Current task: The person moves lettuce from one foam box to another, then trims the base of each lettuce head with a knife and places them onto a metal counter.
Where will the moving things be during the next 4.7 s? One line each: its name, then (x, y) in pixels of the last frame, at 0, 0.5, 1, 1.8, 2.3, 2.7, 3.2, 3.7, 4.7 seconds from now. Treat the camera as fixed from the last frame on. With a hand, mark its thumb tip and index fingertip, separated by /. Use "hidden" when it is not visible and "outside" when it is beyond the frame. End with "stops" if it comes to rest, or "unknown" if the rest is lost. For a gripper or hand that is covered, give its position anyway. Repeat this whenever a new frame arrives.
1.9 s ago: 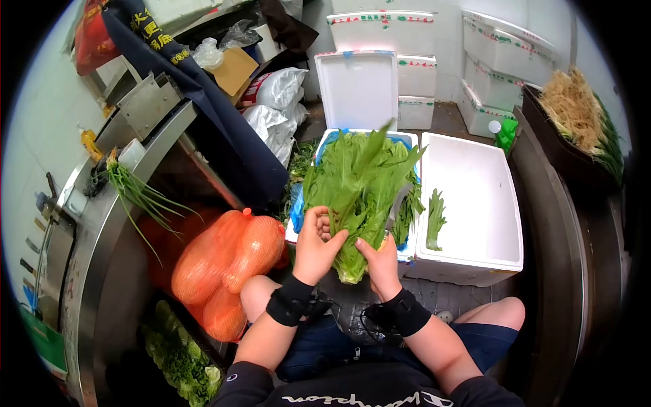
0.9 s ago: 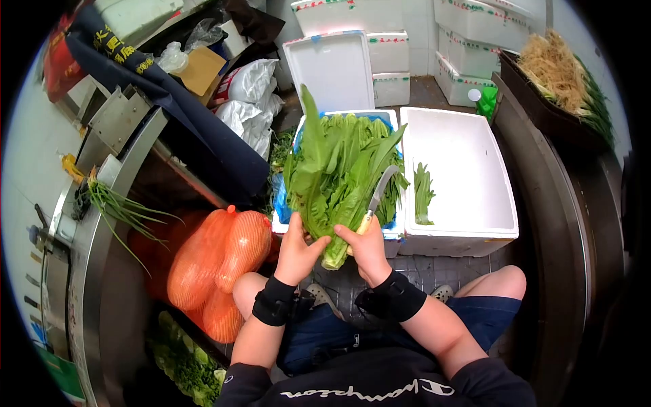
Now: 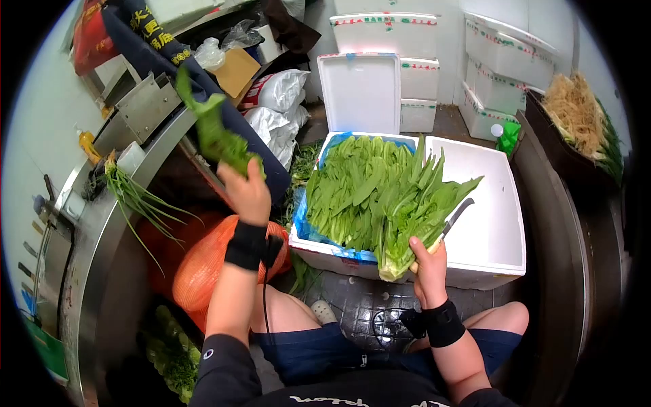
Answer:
smaller green lettuce head: (415, 219) (361, 214) (204, 257) (192, 257) (184, 259) stops
larger green lettuce head: hidden hidden hidden hidden hidden hidden (360, 175) (351, 173) (389, 181)
curved knife with wooden handle: (444, 233) (398, 218) (334, 238) (352, 247) (414, 225) (448, 207) (468, 216) (469, 212) (436, 195)
left hand: (251, 159)/(235, 153) (316, 233)/(317, 226) (202, 288)/(180, 274) (193, 264)/(169, 263) (183, 270)/(161, 258) (346, 210)/(337, 199) (383, 163)/(362, 169) (369, 150)/(347, 143) (403, 238)/(340, 202)
right hand: (413, 236)/(420, 227) (365, 232)/(374, 217) (319, 245)/(320, 245) (338, 254)/(342, 256) (400, 231)/(401, 236) (436, 207)/(437, 216) (456, 223)/(458, 228) (456, 220)/(458, 223) (416, 198)/(401, 186)

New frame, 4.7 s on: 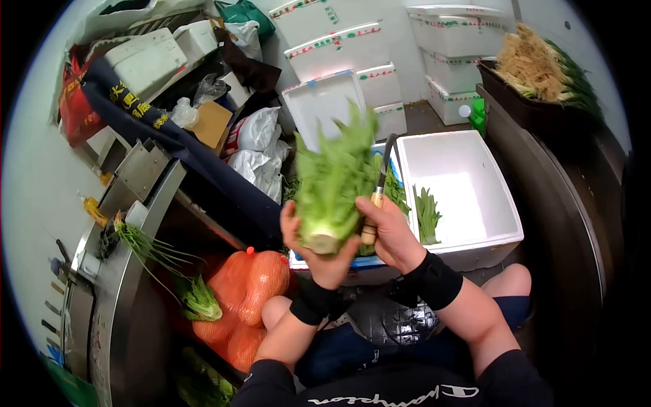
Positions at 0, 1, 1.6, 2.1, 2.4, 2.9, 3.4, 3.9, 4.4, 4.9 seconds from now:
larger green lettuce head: (334, 188) (384, 193) (376, 200) (366, 213) (422, 194) (383, 193) (380, 193) (388, 196) (366, 185) (383, 190)
curved knife with wooden handle: (379, 188) (413, 212) (407, 217) (410, 230) (449, 218) (427, 173) (415, 214) (410, 214) (404, 213) hidden
loose lettuce leaf: hidden hidden (359, 192) (279, 206) (242, 182) hidden hidden hidden hidden hidden
left hand: (361, 232)/(295, 214) (364, 246)/(351, 232) (360, 252)/(348, 239) (313, 253)/(303, 244) (252, 216)/(247, 208) (351, 221)/(370, 214) (381, 254)/(355, 216) (377, 256)/(358, 232) (373, 255)/(341, 229) (362, 264)/(346, 246)
right hand: (359, 196)/(349, 190) (388, 223)/(391, 212) (383, 235)/(386, 215) (387, 229)/(383, 221) (434, 211)/(426, 204) (405, 220)/(392, 206) (398, 222)/(392, 211) (402, 228)/(390, 214) (379, 232)/(380, 211) (411, 227)/(389, 212)

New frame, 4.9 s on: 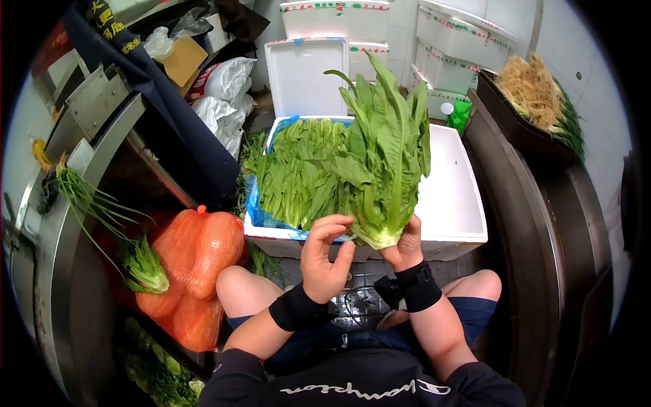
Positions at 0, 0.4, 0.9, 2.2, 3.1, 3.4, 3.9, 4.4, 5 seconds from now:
larger green lettuce head: (384, 165) (378, 172) (378, 172) (370, 162) (345, 167) (331, 173) (347, 208) (344, 230) (292, 199)
curved knife with wooden handle: hidden hidden hidden (407, 187) (393, 170) (393, 165) (399, 184) (387, 174) (383, 155)
left hand: (354, 243)/(341, 221) (336, 208)/(348, 186) (358, 230)/(350, 209) (341, 210)/(338, 202) (315, 192)/(346, 152) (337, 208)/(358, 164) (334, 221)/(330, 171) (342, 228)/(350, 203) (297, 201)/(283, 155)
right hand: (407, 210)/(380, 190) (407, 216)/(378, 193) (403, 212)/(380, 190) (382, 189)/(378, 178) (367, 192)/(368, 174) (377, 175)/(376, 185) (373, 202)/(370, 184) (364, 194)/(369, 188) (368, 164)/(370, 172)

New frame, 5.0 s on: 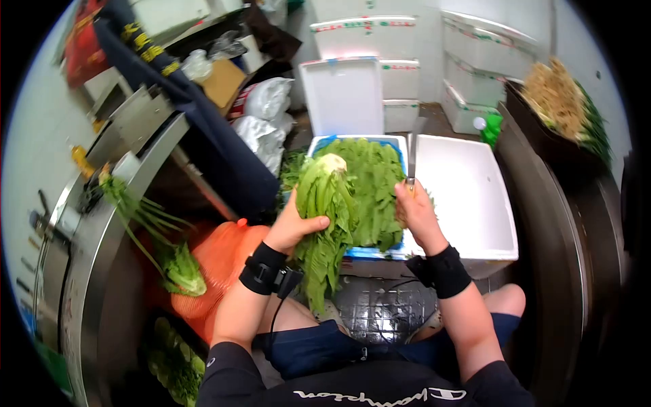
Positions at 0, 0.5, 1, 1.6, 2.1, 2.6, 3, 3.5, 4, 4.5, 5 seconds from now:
larger green lettuce head: (325, 216) (216, 226) (219, 244) (222, 248) (220, 250) (225, 254) (221, 250) (214, 261) (216, 264) (215, 263) (209, 263)
curved knife with wooden handle: (411, 175) (243, 192) (232, 210) (233, 213) (233, 215) (228, 213) (232, 209) (241, 189) (221, 233) (222, 231) (254, 197)
left hand: (330, 217)/(318, 175) (225, 222)/(204, 190) (224, 242)/(204, 211) (226, 246)/(206, 214) (227, 248)/(205, 218) (228, 250)/(210, 226) (225, 250)/(206, 225) (217, 261)/(198, 240) (218, 263)/(200, 242) (220, 264)/(199, 242) (213, 265)/(192, 243)
right hand: (396, 184)/(399, 191) (250, 208)/(270, 209) (240, 219)/(263, 223) (243, 224)/(265, 228) (242, 224)/(264, 229) (235, 221)/(254, 224) (238, 214)/(255, 217) (245, 204)/(260, 201) (231, 241)/(244, 238) (233, 240)/(249, 238) (259, 206)/(274, 209)

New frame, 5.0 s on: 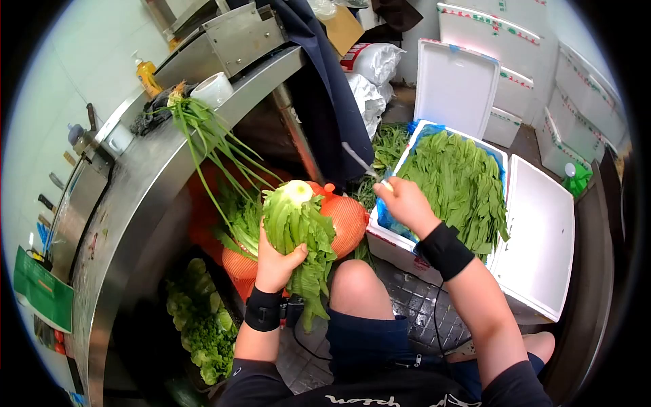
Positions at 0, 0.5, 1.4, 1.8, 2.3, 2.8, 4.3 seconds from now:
smaller green lettuce head: (243, 222) (243, 222) (243, 222) (243, 222) (243, 222) (243, 222) (392, 184)
larger green lettuce head: (299, 238) (307, 240) (301, 245) (265, 279) (221, 331) (192, 307) (456, 186)
curved knife with wooden handle: (372, 173) (329, 208) (367, 182) (320, 76) (139, 160) stops
left hand: (305, 243)/(281, 207) (312, 246)/(292, 208) (304, 253)/(282, 220) (278, 295)/(248, 251) (241, 342)/(205, 309) (213, 320)/(192, 291) (400, 226)/(402, 213)
right hand: (375, 186)/(387, 193) (345, 223)/(360, 220) (374, 194)/(381, 198) (340, 113)/(343, 87) (140, 153)/(137, 147) (200, 229)/(223, 227) (471, 218)/(454, 216)

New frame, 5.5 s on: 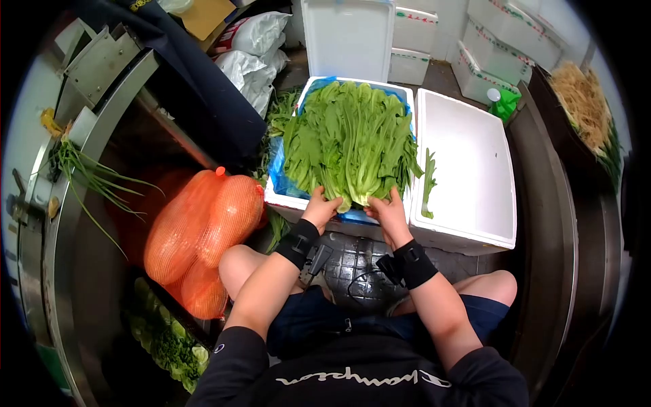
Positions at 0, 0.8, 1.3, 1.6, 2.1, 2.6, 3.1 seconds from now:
larger green lettuce head: (370, 158) (350, 156) (356, 157) (354, 166) (358, 161) stops
left hand: (342, 196)/(325, 186) (345, 199)/(319, 176) (336, 191)/(323, 181) (338, 203)/(330, 192) (264, 186)/(251, 161) (81, 102)/(81, 105) (92, 101)/(91, 103)
right hand: (368, 197)/(384, 182) (353, 203)/(352, 169) (363, 203)/(360, 171) (355, 219)/(357, 181) (380, 197)/(386, 170) (313, 233)/(308, 226) (371, 238)/(369, 228)

